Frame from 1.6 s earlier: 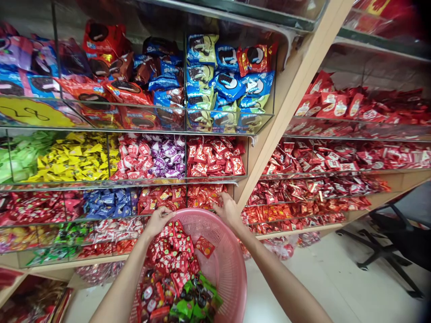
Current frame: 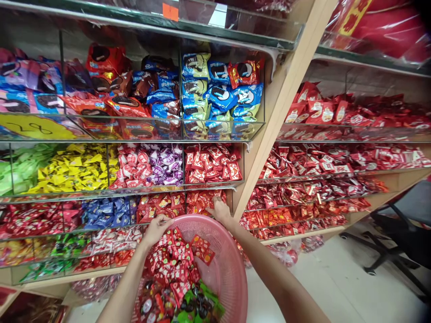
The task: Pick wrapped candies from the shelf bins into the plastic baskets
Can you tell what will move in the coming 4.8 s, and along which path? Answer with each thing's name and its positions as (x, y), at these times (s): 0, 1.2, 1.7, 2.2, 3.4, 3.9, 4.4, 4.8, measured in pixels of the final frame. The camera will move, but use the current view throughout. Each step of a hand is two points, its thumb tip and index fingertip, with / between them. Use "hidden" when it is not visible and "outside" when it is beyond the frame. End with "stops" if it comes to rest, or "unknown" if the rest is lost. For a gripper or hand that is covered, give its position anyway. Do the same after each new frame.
red candy packet with orange print: hidden hidden hidden hidden (206, 215) (210, 270) stops
right hand: (208, 208)/(212, 201) (210, 250)/(202, 237) (215, 210)/(214, 208) unknown

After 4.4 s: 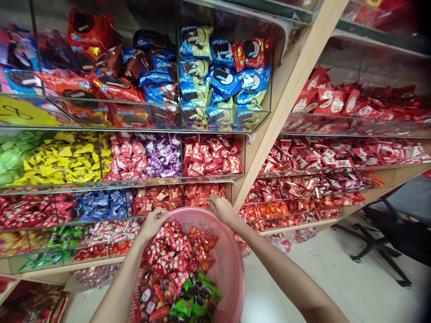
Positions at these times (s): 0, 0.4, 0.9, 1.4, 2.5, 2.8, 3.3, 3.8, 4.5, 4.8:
red candy packet with orange print: hidden hidden hidden (212, 198) (216, 265) stops
right hand: (212, 204)/(207, 204) (215, 201)/(215, 204) (212, 200)/(211, 204) (213, 196)/(211, 199) (208, 221)/(207, 223) (217, 193)/(212, 188) (215, 192)/(212, 185) (214, 197)/(211, 187) (218, 195)/(217, 199) (217, 200)/(219, 202)

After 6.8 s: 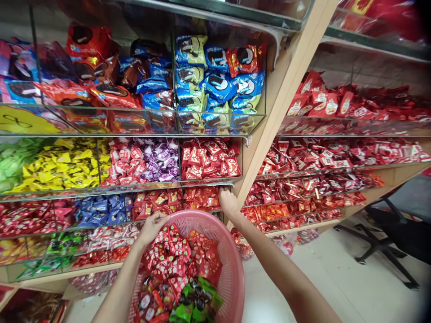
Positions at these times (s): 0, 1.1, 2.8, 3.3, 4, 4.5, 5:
red candy packet with orange print: hidden hidden hidden hidden hidden (205, 222) (207, 240)
right hand: (223, 195)/(220, 193) (202, 219)/(204, 226) (194, 189)/(194, 186) (191, 188)/(193, 189) (192, 190)/(190, 191) (214, 228)/(211, 226) (214, 241)/(209, 242)

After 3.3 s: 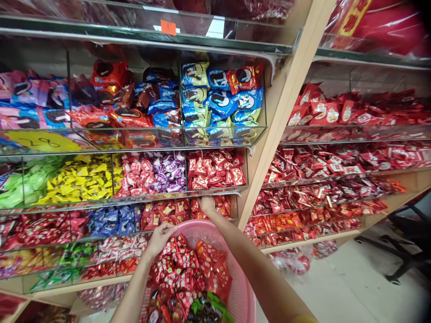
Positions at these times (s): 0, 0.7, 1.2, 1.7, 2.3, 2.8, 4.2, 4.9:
red candy packet with orange print: hidden hidden (213, 232) (215, 252) (213, 249) hidden hidden hidden
red candy packet with orange print: hidden hidden hidden hidden hidden hidden (212, 211) (211, 232)
right hand: (198, 198)/(200, 198) (199, 199)/(197, 201) (222, 238)/(219, 237) (222, 253)/(218, 254) (224, 246)/(213, 245) (218, 210)/(214, 207) (213, 205)/(213, 206) (220, 225)/(216, 224)

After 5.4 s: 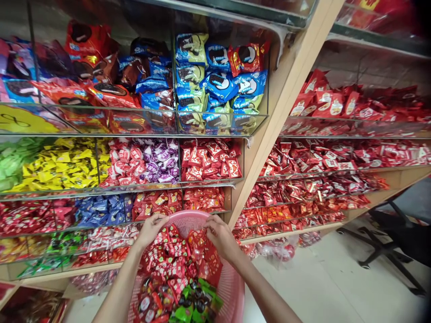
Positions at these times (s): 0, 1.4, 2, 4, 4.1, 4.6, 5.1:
right hand: (209, 231)/(201, 229) (200, 202)/(201, 202) (196, 204)/(194, 202) (193, 221)/(186, 220) (194, 216)/(187, 215) (205, 199)/(199, 196) (196, 205)/(195, 200)

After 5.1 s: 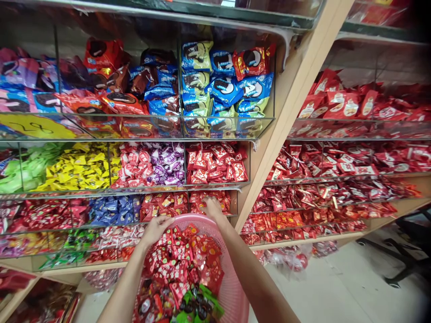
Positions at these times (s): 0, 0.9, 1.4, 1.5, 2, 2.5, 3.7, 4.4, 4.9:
red candy packet with orange print: hidden (204, 200) (188, 224) (189, 229) (191, 231) hidden hidden hidden hidden
red candy packet with orange print: hidden hidden hidden hidden hidden hidden hidden (207, 206) (196, 228)
right hand: (202, 208)/(201, 202) (204, 198)/(204, 197) (190, 224)/(195, 219) (190, 229)/(195, 223) (194, 229)/(195, 228) (221, 204)/(216, 201) (220, 205)/(218, 205) (209, 208)/(206, 205) (201, 228)/(194, 227)

